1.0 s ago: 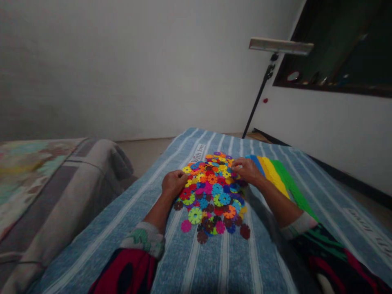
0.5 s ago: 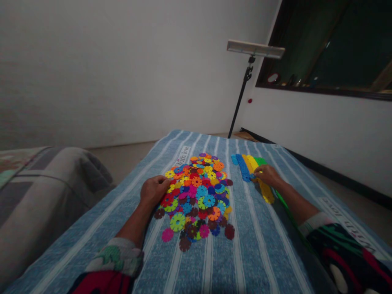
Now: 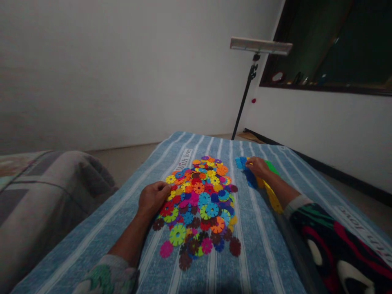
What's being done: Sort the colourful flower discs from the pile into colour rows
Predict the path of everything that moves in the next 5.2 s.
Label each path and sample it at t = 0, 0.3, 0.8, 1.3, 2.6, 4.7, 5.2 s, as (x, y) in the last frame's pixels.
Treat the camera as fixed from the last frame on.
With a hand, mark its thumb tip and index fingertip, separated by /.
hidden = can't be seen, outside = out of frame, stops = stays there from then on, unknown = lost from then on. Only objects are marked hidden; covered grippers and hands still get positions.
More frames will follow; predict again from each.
right hand: (247, 166)/(244, 167) (244, 165)/(242, 167) (244, 167)/(243, 170) (221, 170)/(222, 175) (202, 186)/(201, 189) unknown

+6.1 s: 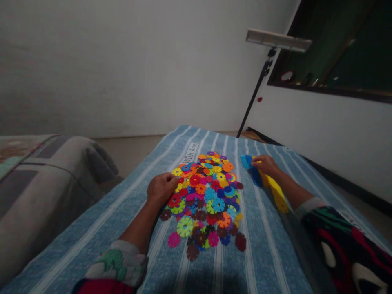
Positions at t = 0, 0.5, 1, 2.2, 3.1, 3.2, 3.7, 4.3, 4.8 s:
left hand: (176, 179)/(176, 184) (176, 179)/(176, 184) (176, 179)/(176, 184) (177, 181)/(178, 185) (181, 189)/(181, 186) (181, 189)/(179, 186) (191, 177)/(184, 179) (218, 163)/(218, 163) (224, 162)/(225, 161)
right hand: (251, 163)/(249, 165) (248, 164)/(248, 168) (250, 162)/(248, 163) (210, 217)/(213, 223) (249, 231)/(244, 239) (250, 229)/(246, 238) (254, 224)/(250, 234) (254, 219)/(248, 228) (250, 219)/(247, 228)

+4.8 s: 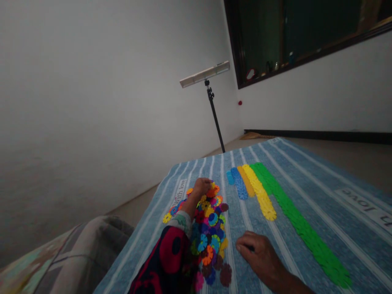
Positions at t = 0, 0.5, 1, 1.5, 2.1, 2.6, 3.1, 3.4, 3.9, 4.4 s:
amber flower disc: (213, 185) (249, 192) (254, 193) (252, 194) (252, 194) (252, 194) (252, 194) hidden hidden hidden
amber flower disc: hidden hidden hidden hidden hidden (200, 199) (212, 192) (250, 192) (252, 193) (252, 195)
left hand: (212, 188)/(214, 186) (244, 194)/(249, 193) (250, 193)/(254, 194) (209, 185)/(212, 184) (201, 200)/(202, 199) (202, 203)/(200, 200) (213, 194)/(208, 195) (245, 195)/(246, 195) (249, 193)/(251, 192) (215, 185)/(217, 184)

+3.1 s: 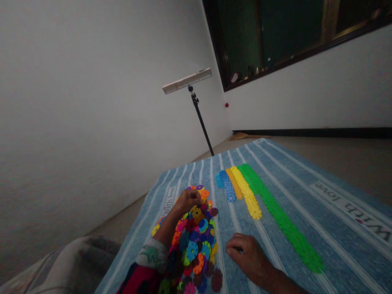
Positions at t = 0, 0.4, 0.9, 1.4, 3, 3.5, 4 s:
amber flower disc: (201, 201) (237, 197) (240, 197) (241, 199) (241, 199) (241, 199) hidden
amber flower disc: hidden hidden hidden hidden hidden (231, 195) (241, 199)
left hand: (203, 202)/(198, 203) (235, 199)/(235, 199) (239, 196)/(240, 195) (205, 192)/(207, 190) unknown

